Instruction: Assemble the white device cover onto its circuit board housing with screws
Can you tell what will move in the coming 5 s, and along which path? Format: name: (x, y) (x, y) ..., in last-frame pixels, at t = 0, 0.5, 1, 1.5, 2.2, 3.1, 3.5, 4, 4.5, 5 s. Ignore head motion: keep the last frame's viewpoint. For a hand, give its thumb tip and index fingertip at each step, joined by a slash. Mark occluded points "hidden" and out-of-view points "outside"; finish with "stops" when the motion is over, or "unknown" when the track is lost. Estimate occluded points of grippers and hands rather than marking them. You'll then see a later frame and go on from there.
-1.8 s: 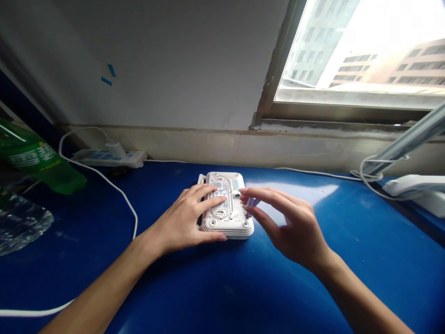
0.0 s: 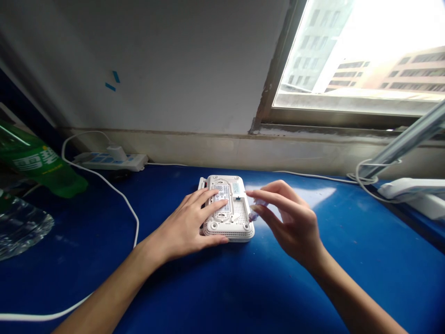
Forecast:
right hand: (256, 206)/(248, 193) (258, 207)/(247, 193) (258, 208)/(248, 190) (258, 207)/(247, 187) (253, 210)/(248, 195) (259, 208)/(249, 189) (259, 208)/(247, 187) (256, 209)/(247, 187) (254, 211)/(245, 194) (247, 216)/(242, 201)

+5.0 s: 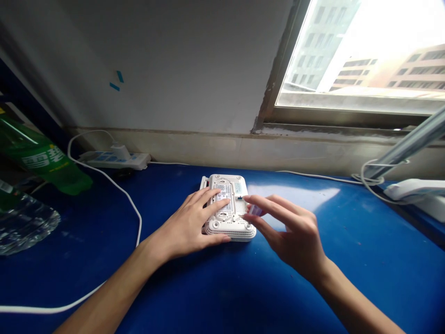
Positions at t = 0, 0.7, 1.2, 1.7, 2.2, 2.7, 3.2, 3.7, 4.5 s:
right hand: (248, 215)/(244, 200) (249, 214)/(245, 193) (251, 218)/(243, 197) (252, 212)/(250, 194) (253, 218)/(243, 200) (251, 216)/(241, 197) (254, 215)/(247, 200) (256, 215)/(246, 201) (258, 220)/(245, 202)

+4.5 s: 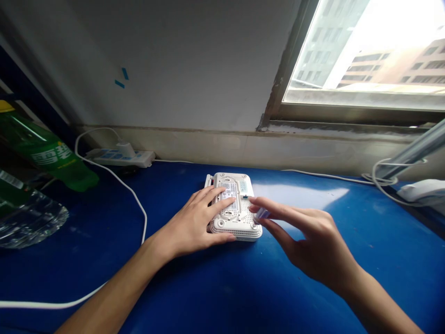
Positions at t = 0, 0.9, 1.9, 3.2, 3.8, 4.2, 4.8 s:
small screwdriver with clear handle: (261, 216) (261, 214) (260, 214) (260, 210) (260, 212) (261, 209) (277, 197)
right hand: (266, 220)/(252, 201) (262, 215)/(257, 201) (257, 218)/(249, 205) (263, 214)/(255, 195) (263, 215)/(253, 199) (261, 213)/(256, 194) (272, 193)/(279, 169)

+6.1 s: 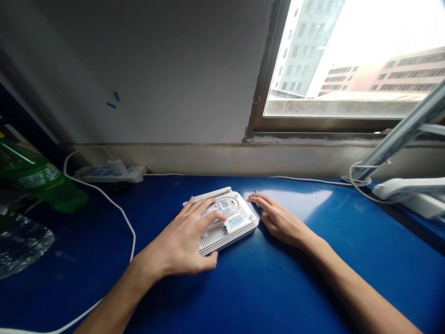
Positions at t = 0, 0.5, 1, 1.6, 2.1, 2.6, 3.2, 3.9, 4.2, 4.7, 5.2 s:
white plastic router: (221, 221) (220, 215) (210, 204) (215, 203) (218, 207) (217, 213) (220, 216) (229, 214) stops
left hand: (215, 253)/(228, 220) (239, 238)/(238, 191) (214, 187)/(196, 164) (209, 187)/(207, 177) (217, 194)/(208, 174) (201, 184)/(200, 175) (217, 228)/(206, 192) (220, 245)/(215, 194) (218, 239)/(214, 194) (188, 202)/(186, 211) (189, 202)/(188, 212)
right hand: (264, 214)/(247, 201) (260, 210)/(249, 198) (246, 236)/(242, 192) (243, 234)/(234, 202) (249, 236)/(240, 201) (247, 250)/(239, 203) (256, 213)/(248, 199) (261, 210)/(262, 213) (263, 208)/(261, 208) (260, 209)/(278, 220) (262, 209)/(275, 220)

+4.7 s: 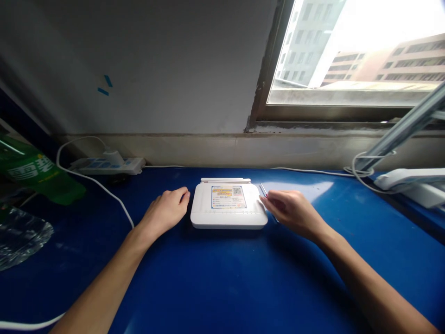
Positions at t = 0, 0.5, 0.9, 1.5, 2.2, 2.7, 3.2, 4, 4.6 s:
left hand: (189, 193)/(187, 203) (190, 194)/(189, 203) (190, 194)/(188, 205) (192, 195)/(190, 204) (218, 171)/(216, 181) (223, 177)/(216, 180) (222, 182)/(217, 190) stops
right hand: (262, 200)/(280, 211) (264, 199)/(278, 211) (262, 201)/(275, 212) (265, 205)/(267, 211) (262, 200)/(275, 211) (263, 199)/(275, 211) (262, 199)/(276, 211) (258, 199)/(250, 188) (258, 199)/(250, 188)

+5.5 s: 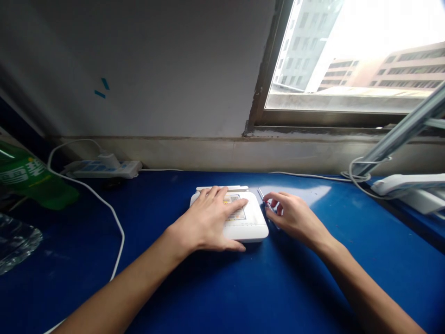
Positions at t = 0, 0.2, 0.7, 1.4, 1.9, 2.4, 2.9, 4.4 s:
white plastic router: (229, 214) (228, 214) (235, 191) (223, 206) (225, 216) (228, 218) (227, 218) (228, 222)
small screwdriver with clear handle: (268, 206) (269, 207) (269, 202) (271, 200) (274, 193) (269, 191) (274, 195) (258, 193)
left hand: (244, 256)/(248, 201) (248, 251)/(256, 197) (249, 207)/(224, 153) (202, 201)/(188, 173) (211, 251)/(212, 198) (217, 247)/(219, 206) (216, 248)/(217, 202) (214, 253)/(222, 203)
right hand: (266, 208)/(263, 204) (269, 208)/(265, 205) (269, 207)/(265, 201) (269, 200)/(266, 193) (266, 193)/(264, 189) (267, 192)/(265, 191) (267, 196)/(270, 198) (246, 187)/(248, 183)

